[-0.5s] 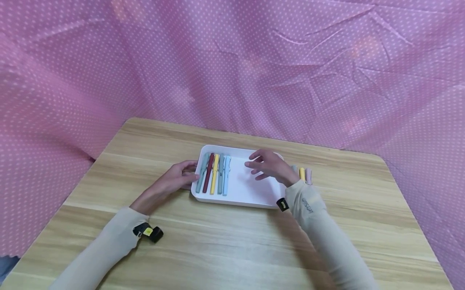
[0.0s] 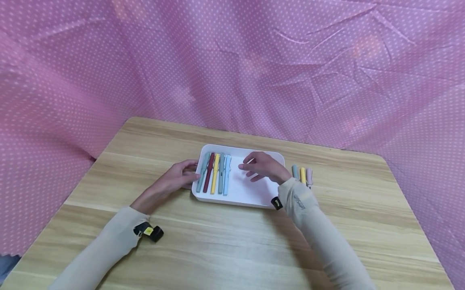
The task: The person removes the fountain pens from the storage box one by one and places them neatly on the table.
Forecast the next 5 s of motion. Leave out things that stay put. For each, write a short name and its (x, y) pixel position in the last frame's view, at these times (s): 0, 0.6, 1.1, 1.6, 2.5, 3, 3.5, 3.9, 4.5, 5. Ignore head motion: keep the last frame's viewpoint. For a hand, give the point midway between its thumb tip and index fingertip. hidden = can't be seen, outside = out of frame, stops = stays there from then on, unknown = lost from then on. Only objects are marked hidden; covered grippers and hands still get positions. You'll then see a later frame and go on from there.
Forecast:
light blue fountain pen: (227, 175) (227, 175) (227, 175) (227, 175) (232, 174) (233, 172) (239, 166) (247, 163) (262, 165) (279, 168)
right hand: (238, 166) (233, 166) (228, 169) (226, 172) (229, 173) (230, 171) (234, 166) (242, 163) (257, 164) (275, 167)

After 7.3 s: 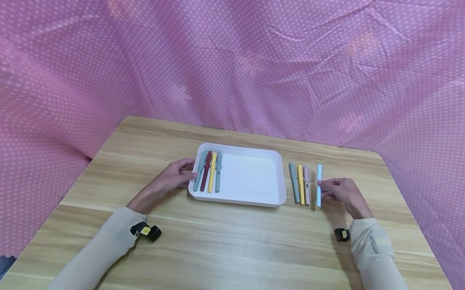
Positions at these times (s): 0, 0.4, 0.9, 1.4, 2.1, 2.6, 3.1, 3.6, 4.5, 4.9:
light blue fountain pen: (319, 185) (316, 186) (311, 185) (311, 189) (310, 188) (307, 185) stops
right hand: (314, 184) (312, 186) (309, 187) (307, 188) (307, 188) (311, 186) (316, 171) (304, 163) (265, 159) (249, 160)

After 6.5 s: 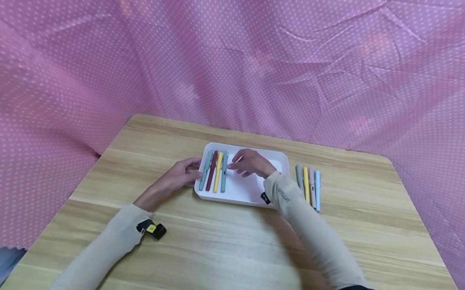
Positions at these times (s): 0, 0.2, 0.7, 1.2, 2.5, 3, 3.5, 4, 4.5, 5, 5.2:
gray-green fountain pen: (224, 172) (224, 172) (224, 172) (224, 173) (229, 171) (231, 169) (233, 165) (240, 160) (255, 159) (271, 161) (279, 163)
right hand: (227, 165) (226, 166) (224, 168) (224, 168) (226, 171) (228, 169) (230, 165) (236, 158) (251, 157) (268, 158) (275, 160)

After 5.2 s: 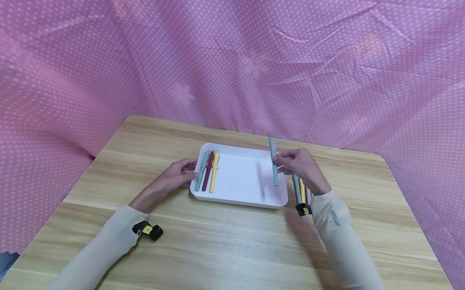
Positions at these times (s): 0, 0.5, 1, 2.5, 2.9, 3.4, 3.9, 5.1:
gray-green fountain pen: (274, 162) (289, 165) (303, 172) (320, 189) stops
right hand: (271, 159) (286, 162) (300, 169) (318, 188) (317, 188) (315, 190) (315, 191) (321, 179)

